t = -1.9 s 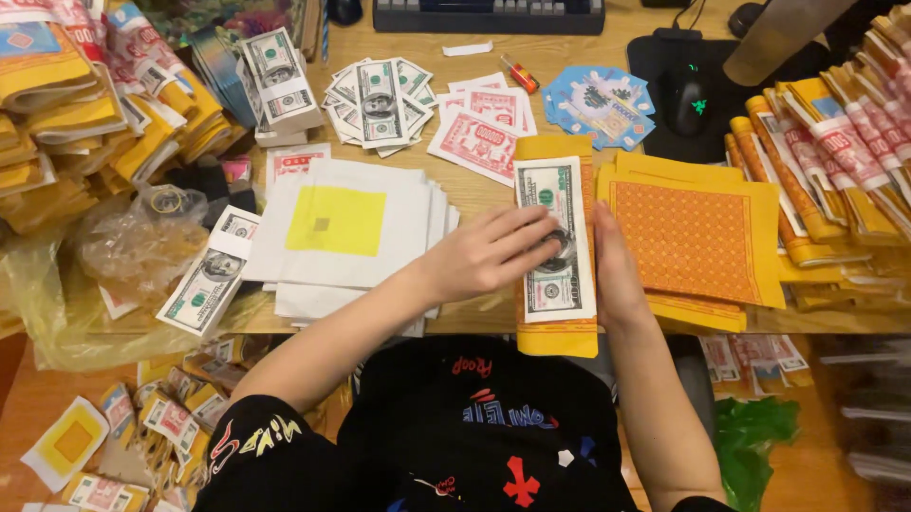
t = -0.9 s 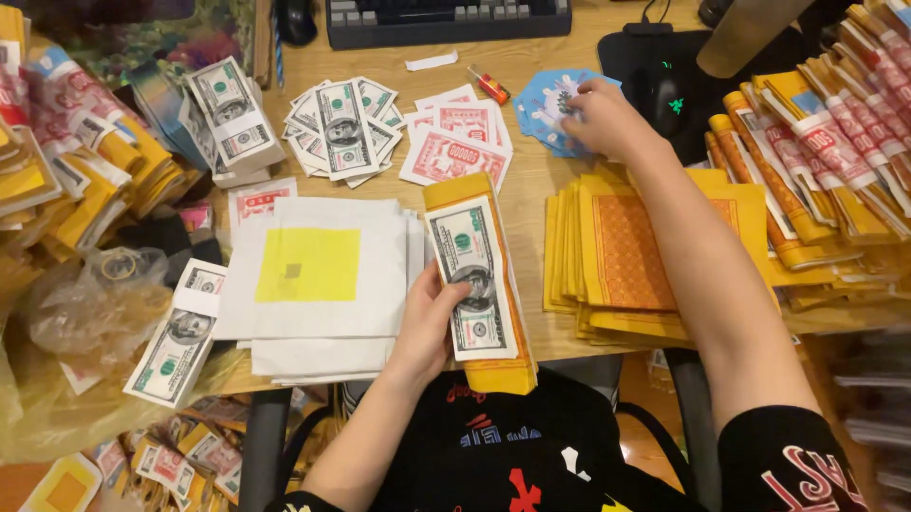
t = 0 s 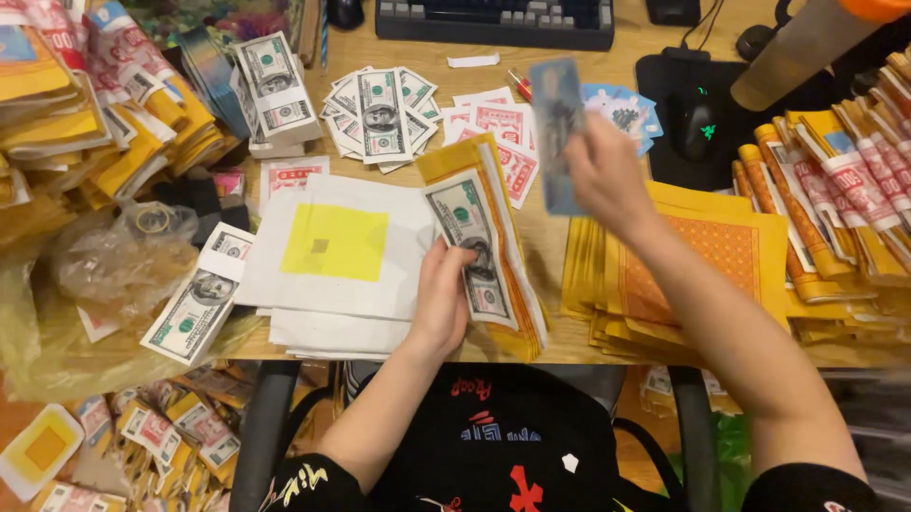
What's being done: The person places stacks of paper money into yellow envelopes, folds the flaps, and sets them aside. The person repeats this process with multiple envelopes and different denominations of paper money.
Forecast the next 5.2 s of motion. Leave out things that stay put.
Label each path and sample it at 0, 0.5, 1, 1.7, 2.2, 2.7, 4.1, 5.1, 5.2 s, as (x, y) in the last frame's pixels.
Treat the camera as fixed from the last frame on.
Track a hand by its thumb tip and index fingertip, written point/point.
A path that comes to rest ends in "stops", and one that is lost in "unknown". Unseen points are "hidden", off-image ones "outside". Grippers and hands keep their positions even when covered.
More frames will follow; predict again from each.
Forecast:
folded yellow paper packet with dollar bills: (483, 247) (495, 243) (523, 307) stops
blue paper banknote: (561, 135) (506, 205) hidden hidden hidden hidden hidden hidden hidden
black computer mouse with green logo: (697, 122) (697, 122) (698, 98) (684, 99) (687, 98) (687, 97) (681, 98) (679, 112) (680, 111)
left hand: (471, 253)/(471, 233) (485, 246)/(489, 225) (514, 294)/(519, 278) stops
right hand: (576, 140)/(569, 146) (517, 223)/(484, 213) (681, 114)/(718, 77) (674, 111)/(687, 74) (679, 111)/(693, 75) (675, 111)/(690, 75) (671, 112)/(684, 74) (664, 126)/(681, 87) (666, 125)/(684, 87)

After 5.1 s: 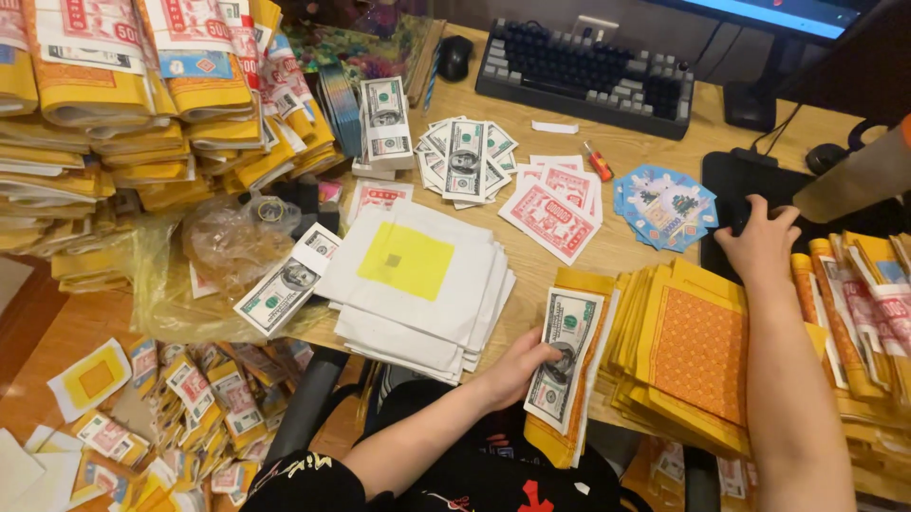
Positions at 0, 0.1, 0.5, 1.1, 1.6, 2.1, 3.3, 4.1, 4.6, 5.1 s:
folded yellow paper packet with dollar bills: (568, 366) (569, 366) (569, 365) (570, 366) (575, 314) (503, 307) (535, 325) (594, 360) (633, 369) (657, 361)
red and white paper banknote: (549, 220) (549, 220) (549, 220) (549, 220) (549, 220) (560, 221) (568, 333) (576, 391) (631, 394) (662, 385)
black computer mouse with green logo: (744, 219) (745, 218) (744, 219) (741, 217) (760, 230) stops
left hand: (559, 355)/(572, 337) (561, 353)/(572, 338) (559, 356)/(575, 338) (561, 355)/(578, 337) (557, 314)/(555, 287) (493, 301)/(496, 280) (515, 304)/(519, 274) (555, 399)/(556, 353) (284, 220)/(283, 222) (279, 214)/(269, 217)
right hand: (727, 229)/(750, 197) (729, 228)/(753, 198) (730, 227)/(754, 199) (731, 229)/(754, 199) (643, 279)/(622, 258) (549, 224)/(576, 200) (580, 368)/(552, 341) (572, 379)/(580, 357) (609, 382)/(618, 368) (641, 367)/(639, 353)

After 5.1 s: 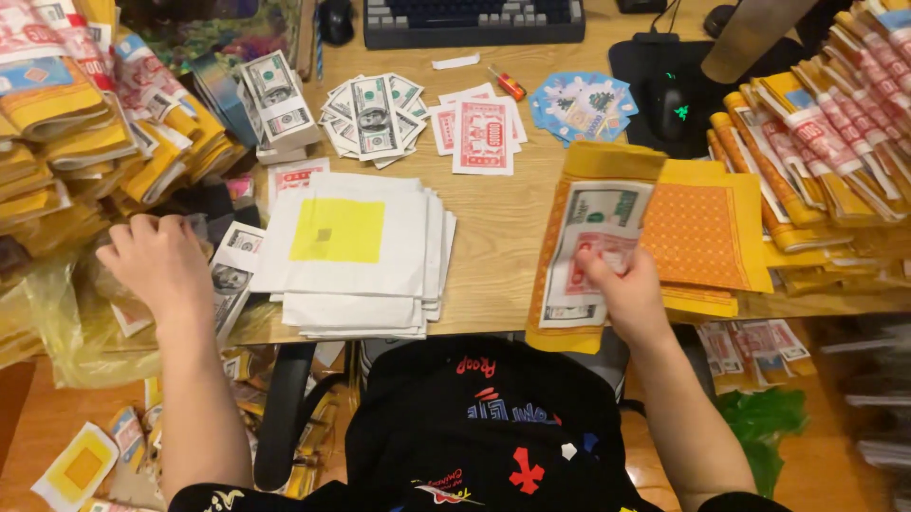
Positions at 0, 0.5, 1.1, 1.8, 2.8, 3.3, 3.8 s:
folded yellow paper packet with dollar bills: (594, 246) (563, 256) (555, 271) (505, 298) (509, 306) (493, 298) (504, 267)
red and white paper banknote: (601, 265) (573, 264) (566, 281) (516, 304) (521, 322) (501, 304) (511, 286)
left hand: (184, 222)/(173, 227) (188, 219)/(188, 215) (243, 214)/(242, 209) (500, 280)/(503, 275) (507, 302)/(510, 290) (484, 277)/(490, 267) (487, 287)/(442, 269)
right hand: (580, 256)/(577, 245) (556, 260)/(551, 251) (535, 279)/(545, 271) (552, 272)/(514, 260) (529, 321)/(522, 301) (564, 285)/(531, 266) (506, 272)/(521, 267)

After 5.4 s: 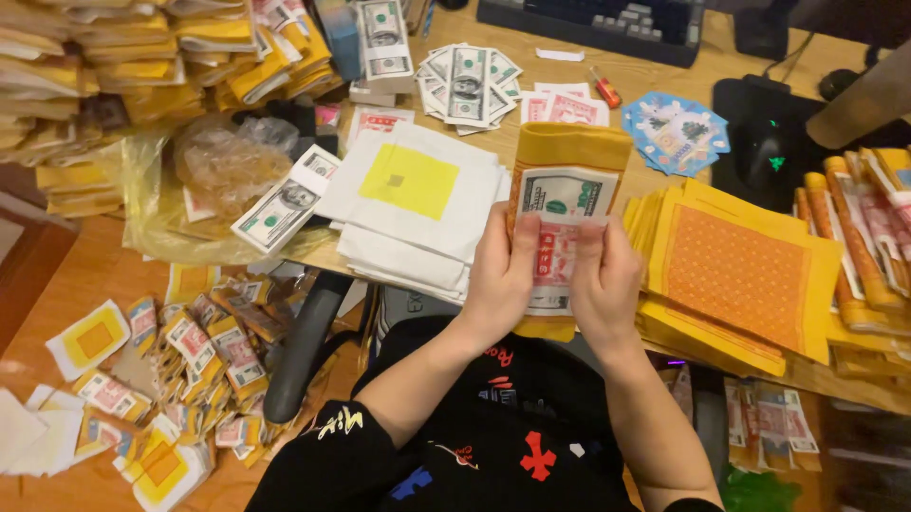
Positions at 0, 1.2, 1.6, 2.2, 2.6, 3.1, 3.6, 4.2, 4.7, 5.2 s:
white paper sheets with yellow square: (408, 181) (408, 181) (418, 188) (471, 201) (634, 206) (628, 228) (663, 242) (641, 295) (686, 257) (656, 321)
yellow paper sheets with orange pattern: (739, 277) (739, 277) (739, 277) (758, 274) (738, 232) (686, 176) (719, 207) (659, 262) (700, 178) (678, 275)
left hand: (525, 213)/(531, 220) (376, 247)/(399, 222) (433, 235)/(455, 211) (442, 166)/(449, 159) (641, 267)/(649, 202) (689, 314)/(706, 250) (663, 299)/(633, 199) (658, 272)/(653, 244) (591, 259)/(602, 224) (558, 265)/(608, 228)

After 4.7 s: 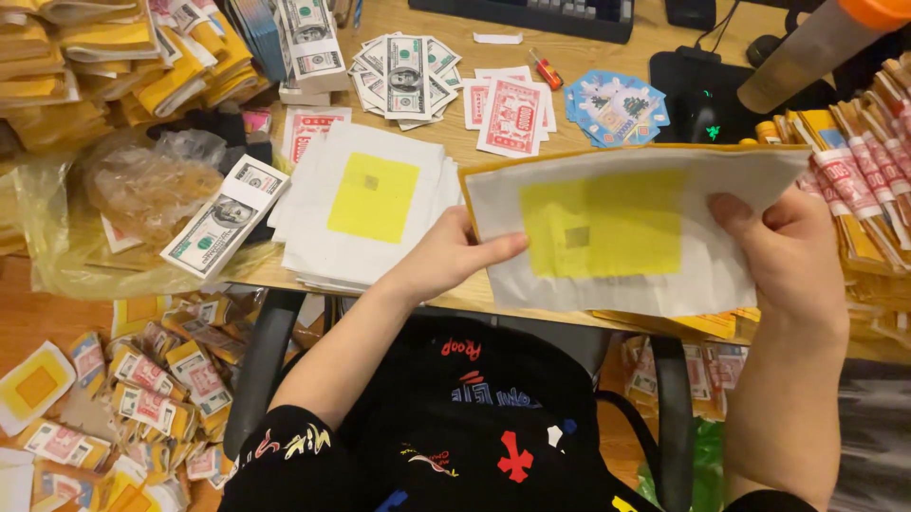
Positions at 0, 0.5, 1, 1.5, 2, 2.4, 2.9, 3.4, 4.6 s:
white paper sheets with yellow square: (612, 228) (588, 294) (587, 385) (530, 305) (517, 342) (520, 348) (491, 274) (523, 257) (514, 265)
yellow paper sheets with orange pattern: (619, 149) (608, 246) (596, 332) (486, 293) (466, 297) (493, 338) (446, 280) (483, 265) (448, 280)
left hand: (520, 240)/(530, 204) (489, 249)/(531, 208) (504, 263)/(551, 264) (522, 242)/(532, 225) (519, 268)/(531, 250) (530, 281)/(541, 267) (481, 208)/(501, 207) (483, 211)/(508, 211) (429, 198)/(485, 198)
right hand: (717, 201)/(717, 210) (697, 248)/(685, 223) (678, 254)/(658, 279) (679, 206)/(616, 178) (645, 285)/(558, 243) (546, 284)/(560, 262) (531, 290)/(526, 235) (536, 262)/(522, 211) (533, 215)/(534, 196)

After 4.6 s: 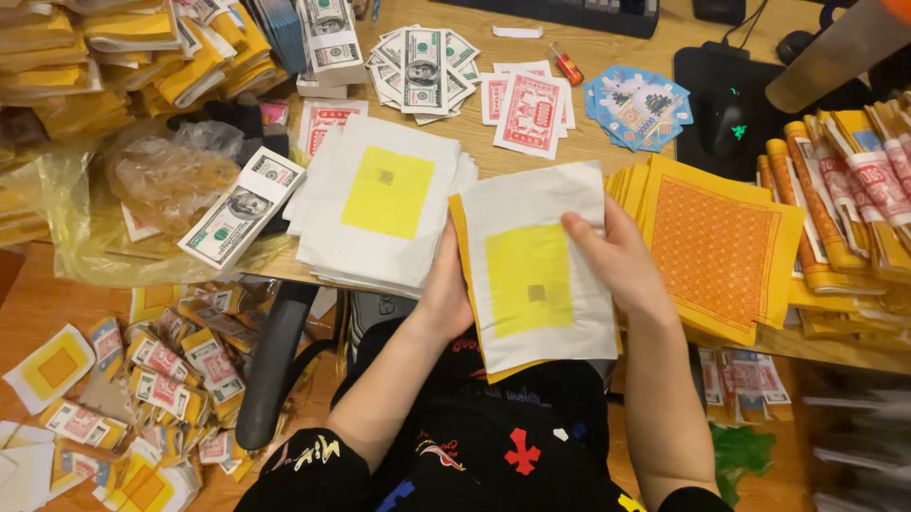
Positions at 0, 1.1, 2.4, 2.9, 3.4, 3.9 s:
white paper sheets with yellow square: (535, 270) (510, 214) (643, 258) (662, 214) (719, 231) (704, 227)
yellow paper sheets with orange pattern: (467, 284) hidden (585, 274) (601, 243) (649, 253) (638, 258)
left hand: (451, 201)/(507, 201) (450, 196)/(445, 174) (560, 264)/(573, 247) (572, 236)/(570, 200) (460, 72)/(439, 64) (439, 67)/(434, 65)
right hand: (556, 221)/(558, 201) (567, 257)/(579, 218) (687, 177)/(642, 151) (610, 219)/(602, 219) (663, 240)/(646, 216) (654, 240)/(635, 217)

